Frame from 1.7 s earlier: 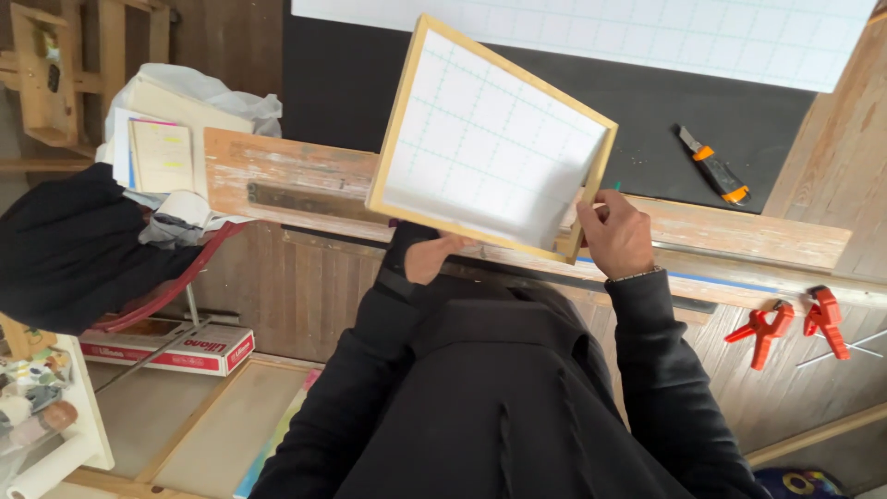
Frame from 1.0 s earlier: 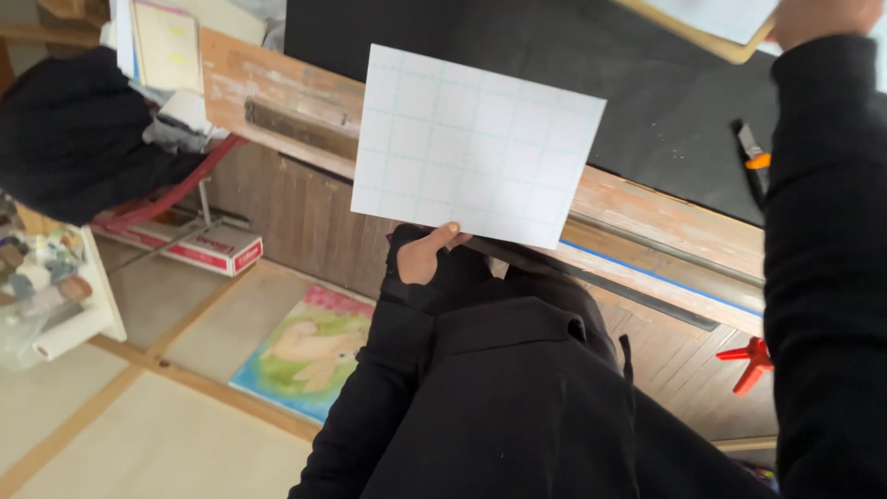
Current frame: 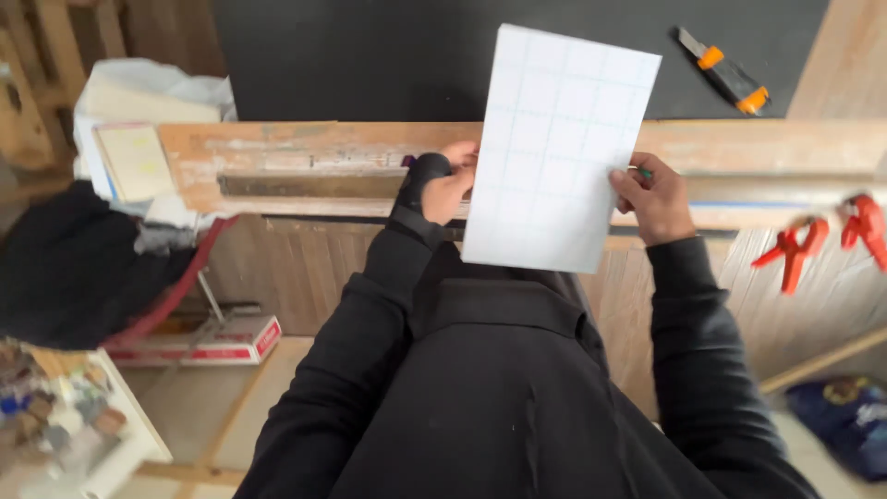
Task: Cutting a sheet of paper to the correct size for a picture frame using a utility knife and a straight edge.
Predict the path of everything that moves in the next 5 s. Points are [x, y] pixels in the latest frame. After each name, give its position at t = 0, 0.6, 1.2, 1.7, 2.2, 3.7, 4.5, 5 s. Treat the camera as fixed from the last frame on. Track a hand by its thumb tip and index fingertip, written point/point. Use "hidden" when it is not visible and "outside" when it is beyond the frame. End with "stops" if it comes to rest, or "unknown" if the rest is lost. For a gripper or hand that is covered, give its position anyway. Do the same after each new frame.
small white grid-backed paper sheet: [557, 150] [507, 227] [512, 267] [512, 259] [474, 227] [473, 227] [464, 225] [472, 219]
green pencil: [640, 172] [517, 291] [515, 323] [513, 314] [484, 280] [484, 280] hidden hidden
left hand: [474, 167]/[483, 149] [368, 198]/[371, 161] [361, 184]/[364, 153] [355, 198]/[362, 171] [354, 204]/[358, 181] [357, 193]/[362, 175] [367, 189]/[373, 175] [369, 185]/[375, 166]
right hand: [612, 177]/[613, 168] [508, 278]/[511, 271] [509, 312]/[513, 306] [505, 302]/[506, 299] [475, 271]/[476, 265] [477, 270]/[475, 267] [539, 134]/[552, 123] [547, 235]/[558, 244]

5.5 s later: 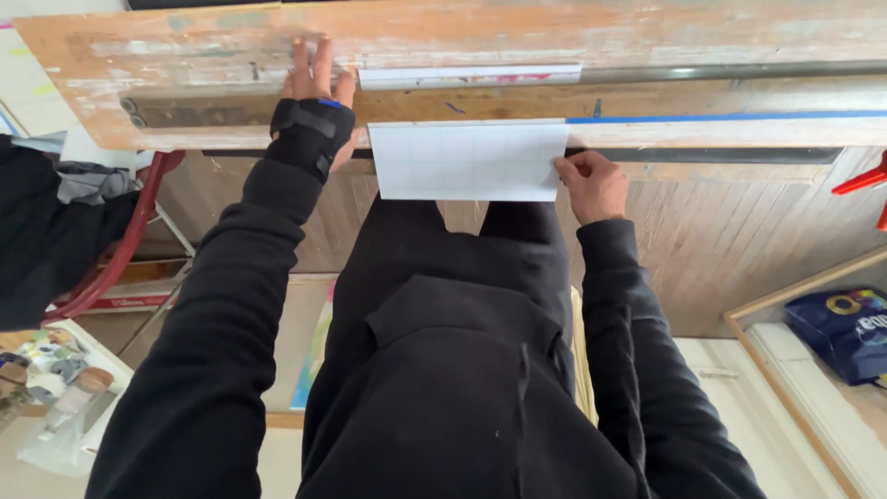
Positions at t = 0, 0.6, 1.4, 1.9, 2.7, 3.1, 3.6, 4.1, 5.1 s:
small white grid-backed paper sheet: [470, 140] [475, 138] [476, 138] [476, 138] [481, 137] [488, 137] [490, 134] [495, 134] [499, 133]
left hand: [351, 119]/[351, 75] [361, 117]/[348, 76] [364, 121]/[354, 69] [363, 117]/[355, 67] [365, 117]/[358, 69] [362, 111]/[375, 58] [364, 109]/[373, 61] [390, 118]/[377, 72] [387, 120]/[377, 70]
right hand: [560, 160]/[569, 166] [566, 160]/[575, 164] [568, 161]/[577, 165] [569, 162]/[578, 166] [573, 184]/[572, 191] [531, 204]/[528, 203] [539, 191]/[530, 189] [525, 190]/[518, 189] [528, 190]/[522, 187]

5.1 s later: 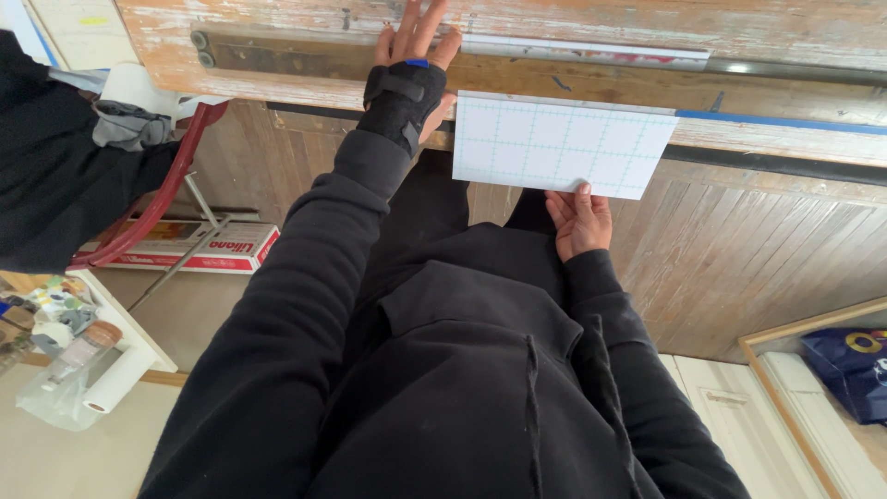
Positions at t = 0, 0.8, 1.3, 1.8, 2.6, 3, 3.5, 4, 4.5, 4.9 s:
small white grid-backed paper sheet: [565, 122] [564, 123] [560, 122] [562, 121] [566, 122] [572, 118] [573, 120] [487, 87] stops
left hand: [455, 94]/[457, 38] [459, 98]/[459, 41] [454, 94]/[456, 41] [456, 94]/[454, 41] [459, 95]/[459, 39] [462, 94]/[459, 39] [461, 94]/[460, 37] [450, 85]/[456, 45] outside outside
right hand: [587, 184]/[580, 181] [588, 185]/[580, 182] [570, 191]/[564, 187] [564, 228]/[587, 217] [573, 226]/[593, 191] [500, 222]/[513, 191] [465, 221]/[472, 189] [554, 170]/[555, 152] outside outside

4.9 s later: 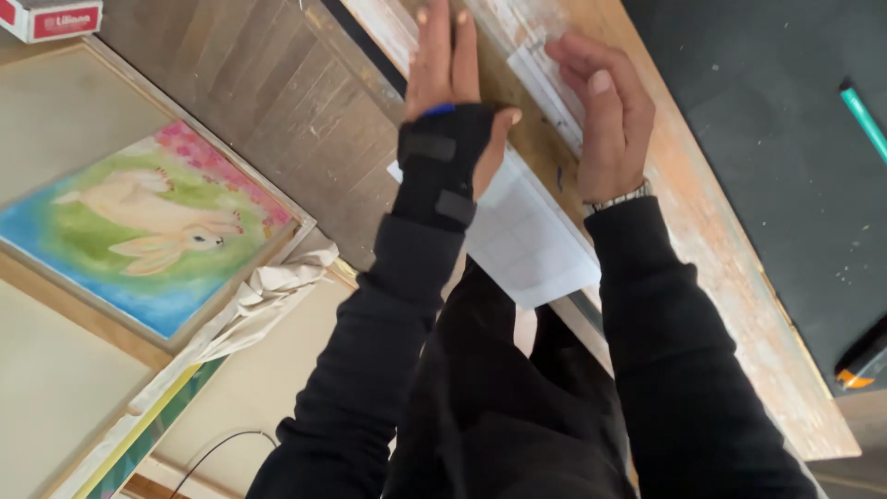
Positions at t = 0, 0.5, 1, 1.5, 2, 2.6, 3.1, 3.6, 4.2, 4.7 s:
black and orange utility knife: [865, 356] [865, 356] [865, 356] [865, 356] [865, 356] [865, 356] [865, 356] outside outside outside
left hand: [522, 112]/[463, 13] [558, 149]/[488, 47] [603, 288]/[548, 214] [586, 259]/[551, 216] [608, 273]/[558, 217] [505, 127]/[392, 35] [510, 123]/[387, 6] [509, 120]/outside [498, 135]/[422, 5] [512, 133]/outside
right hand: [601, 75]/[571, 41] [623, 60]/[575, 43] [648, 263]/[606, 222] [641, 260]/[607, 224] [648, 262]/[611, 224] [555, 144]/[527, 94] [574, 87]/[549, 50] [863, 330]/outside outside outside

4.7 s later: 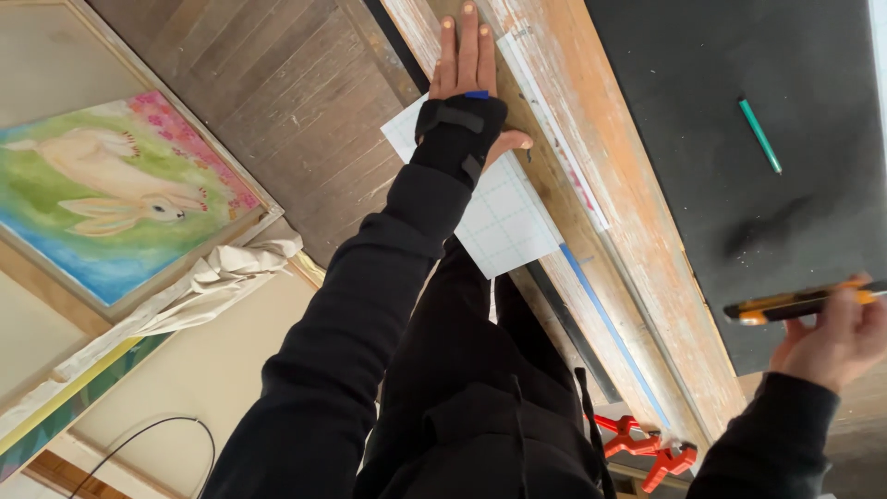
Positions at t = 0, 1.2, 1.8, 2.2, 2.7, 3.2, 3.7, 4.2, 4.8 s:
left hand: [533, 141]/[481, 25] [477, 87]/[480, 15] [478, 87]/[478, 11] [478, 89]/[475, 10] stops
right hand: [823, 292]/[830, 284] [346, 178]/[339, 146] [350, 177]/[345, 141] [354, 182]/[347, 145] [360, 185]/[349, 148] [373, 185]/[357, 154] [371, 191]/[355, 160] [358, 188]/[344, 146] [354, 206]/[345, 163]

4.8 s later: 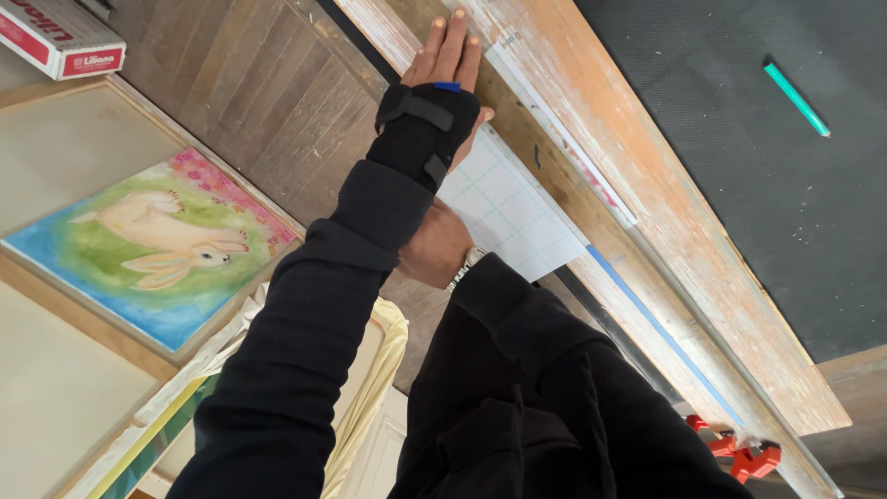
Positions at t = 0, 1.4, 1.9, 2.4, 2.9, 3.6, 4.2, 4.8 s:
black and orange utility knife: hidden [503, 323] [505, 320] [699, 232] outside [503, 3] [514, 22] [564, 99]
left hand: [487, 112]/[473, 35] [504, 129]/[485, 49] [501, 132]/[468, 48] [530, 131]/[454, 45] [567, 106]/[505, 50] [573, 145]/[505, 45] [579, 151]/[503, 52] [587, 154]/[505, 52]
right hand: [384, 246]/[370, 207] [498, 329]/[505, 316] [502, 327]/[512, 312] [712, 219]/[691, 205] [535, 51]/outside [516, 46]/outside [526, 58]/[517, 4] [580, 135]/[571, 83]

